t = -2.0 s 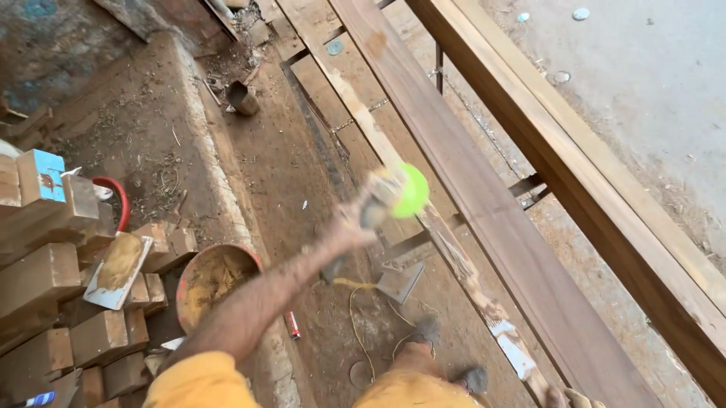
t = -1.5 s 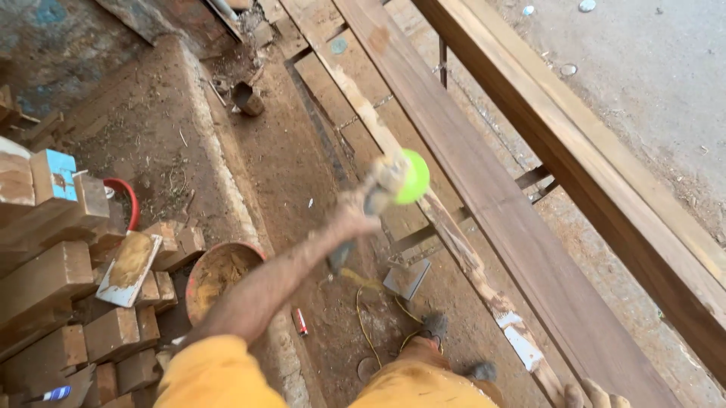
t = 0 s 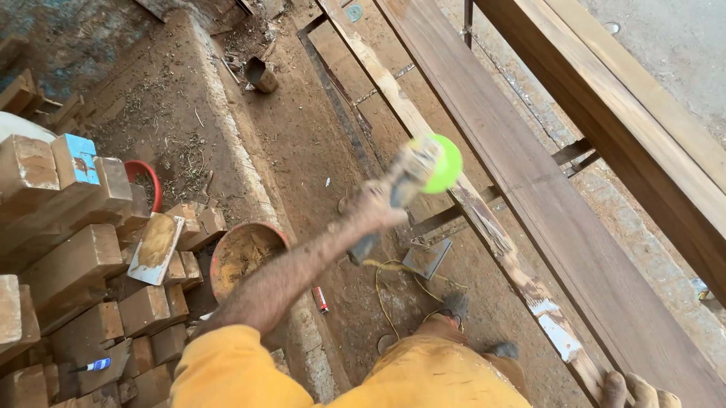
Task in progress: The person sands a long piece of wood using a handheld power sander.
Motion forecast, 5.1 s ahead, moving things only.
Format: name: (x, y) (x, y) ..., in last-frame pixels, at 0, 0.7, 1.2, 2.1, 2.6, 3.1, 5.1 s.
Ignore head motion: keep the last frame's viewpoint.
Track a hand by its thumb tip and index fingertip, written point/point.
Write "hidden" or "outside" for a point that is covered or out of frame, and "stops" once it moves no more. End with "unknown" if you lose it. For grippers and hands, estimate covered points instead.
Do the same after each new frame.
power sander with green disc: (408, 179) (442, 182) (408, 157) (405, 165) (432, 203) (422, 211) (400, 206)
left hand: (401, 218)/(403, 154) (411, 222)/(424, 166) (392, 209)/(399, 144) (387, 205)/(382, 141) (406, 241)/(412, 176) (394, 250)/(412, 190) (374, 243)/(386, 179)
right hand: (606, 379)/(614, 373) (622, 346)/(632, 348) (623, 351)/(635, 351) (625, 353)/(633, 354) (623, 346)/(629, 348) unknown

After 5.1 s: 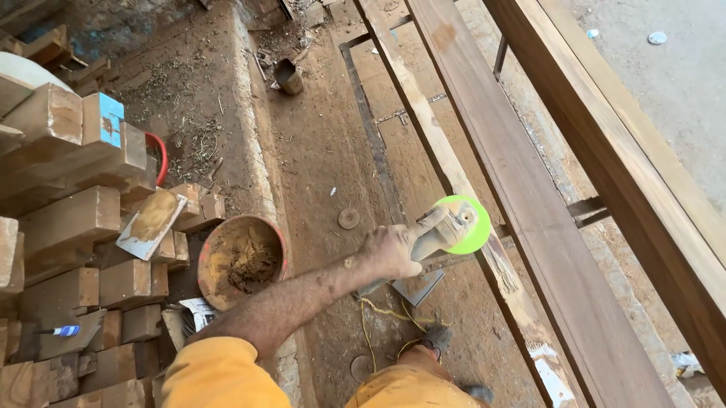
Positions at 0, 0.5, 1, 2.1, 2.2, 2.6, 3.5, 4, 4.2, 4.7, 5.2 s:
power sander with green disc: (441, 232) (451, 245) (459, 259) (466, 233) (481, 257) (489, 284) (477, 253) (500, 294) (482, 241) (494, 286) (473, 244)
left hand: (410, 262)/(433, 205) (418, 275)/(446, 220) (426, 276)/(436, 235) (439, 279)/(460, 218) (444, 291)/(467, 232) (446, 307)/(473, 252) (450, 300)/(473, 240) (454, 311)/(481, 257) (453, 292)/(477, 230) (449, 316)/(474, 263) (445, 297)/(464, 236)

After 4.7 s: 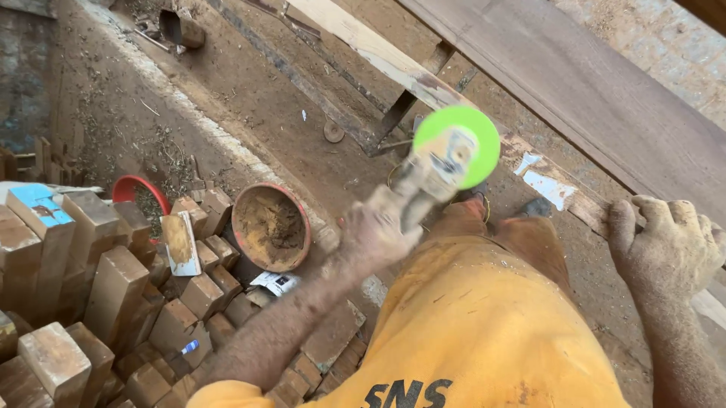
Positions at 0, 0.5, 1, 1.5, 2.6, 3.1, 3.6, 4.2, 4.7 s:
power sander with green disc: (439, 168) (393, 135) (340, 112) (441, 179) (405, 207) (406, 197) (406, 214) (408, 213) (391, 201)
left hand: (410, 221)/(403, 155) (396, 204)/(376, 134) (350, 163)/(305, 84) (442, 251)/(366, 181) (374, 261)/(388, 235) (381, 264)/(392, 238) (376, 268)/(388, 240) (378, 268)/(391, 241) (365, 257)/(381, 235)
right hand: (633, 222)/(645, 221) (635, 226)/(645, 224) (638, 232)/(656, 226) (427, 244)/(437, 217) (384, 228)/(402, 210) (390, 223)/(406, 210) (387, 232)/(401, 212) (383, 229)/(400, 213) (377, 225)/(392, 207)

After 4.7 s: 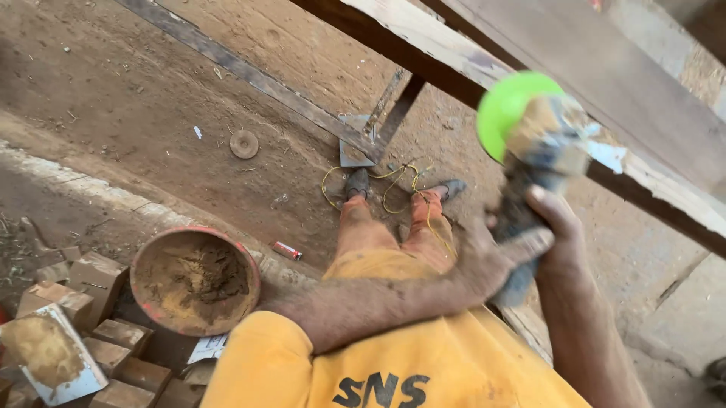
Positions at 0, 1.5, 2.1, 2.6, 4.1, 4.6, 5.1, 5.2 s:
power sander with green disc: (535, 162) (520, 136) (521, 135) (537, 145) (588, 191) (488, 122) (514, 168) (562, 186)
left hand: (540, 233)/(515, 205) (534, 222)/(497, 194) (536, 220)/(493, 189) (543, 219)/(503, 194) (571, 255)/(528, 225) (503, 207)/(482, 188) (527, 241)/(504, 213) (558, 267)/(534, 255)
right hand: (539, 193)/(513, 171) (525, 174)/(500, 161) (521, 171)/(498, 154) (543, 178)/(519, 158) (579, 211)/(559, 191) (489, 160)/(468, 151) (523, 204)/(497, 192) (564, 220)/(535, 203)

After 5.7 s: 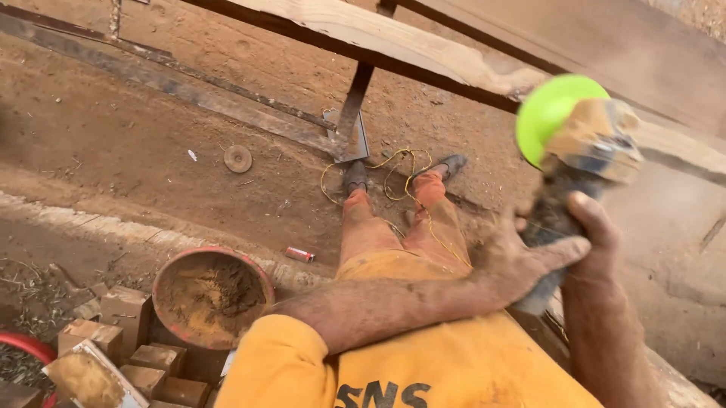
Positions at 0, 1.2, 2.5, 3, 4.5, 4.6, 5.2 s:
power sander with green disc: (575, 168) (466, 130) (551, 172) (432, 103) (558, 159) (459, 126) (608, 189)
left hand: (575, 246)/(531, 215) (478, 205)/(457, 180) (529, 240)/(495, 205) (448, 194)/(431, 166) (553, 230)/(539, 211) (470, 201)/(454, 177) (598, 252)/(547, 216)
right hand: (568, 195)/(539, 173) (480, 167)/(464, 151) (535, 196)/(514, 178) (426, 153)/(419, 137) (545, 190)/(529, 185) (454, 166)/(442, 157) (601, 211)/(571, 192)

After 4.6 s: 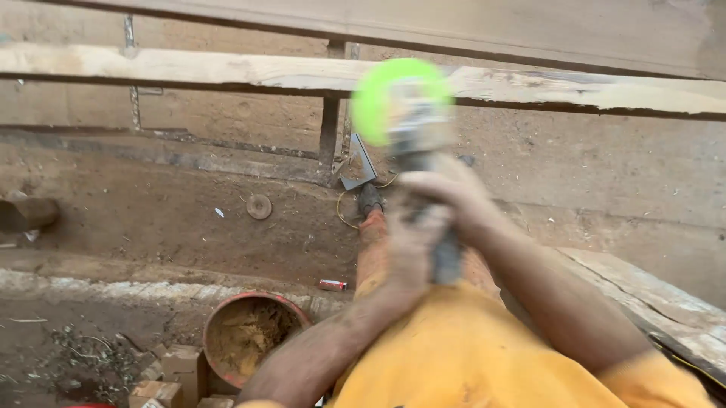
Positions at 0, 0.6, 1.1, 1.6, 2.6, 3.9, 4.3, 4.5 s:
power sander with green disc: (416, 138) (595, 170) (322, 126) (646, 171) (608, 149) (383, 114) (607, 155) (532, 134)
left hand: (442, 211)/(427, 187) (594, 242)/(541, 206) (363, 182)/(352, 166) (634, 241)/(574, 208) (601, 221)/(546, 190) (421, 185)/(408, 161) (589, 231)/(546, 194) (532, 213)/(509, 184)
right hand: (413, 181)/(411, 170) (586, 197)/(560, 178) (323, 162)/(336, 149) (631, 187)/(612, 165) (595, 167)/(570, 155) (387, 153)/(383, 139) (597, 183)/(573, 165) (517, 164)/(506, 156)

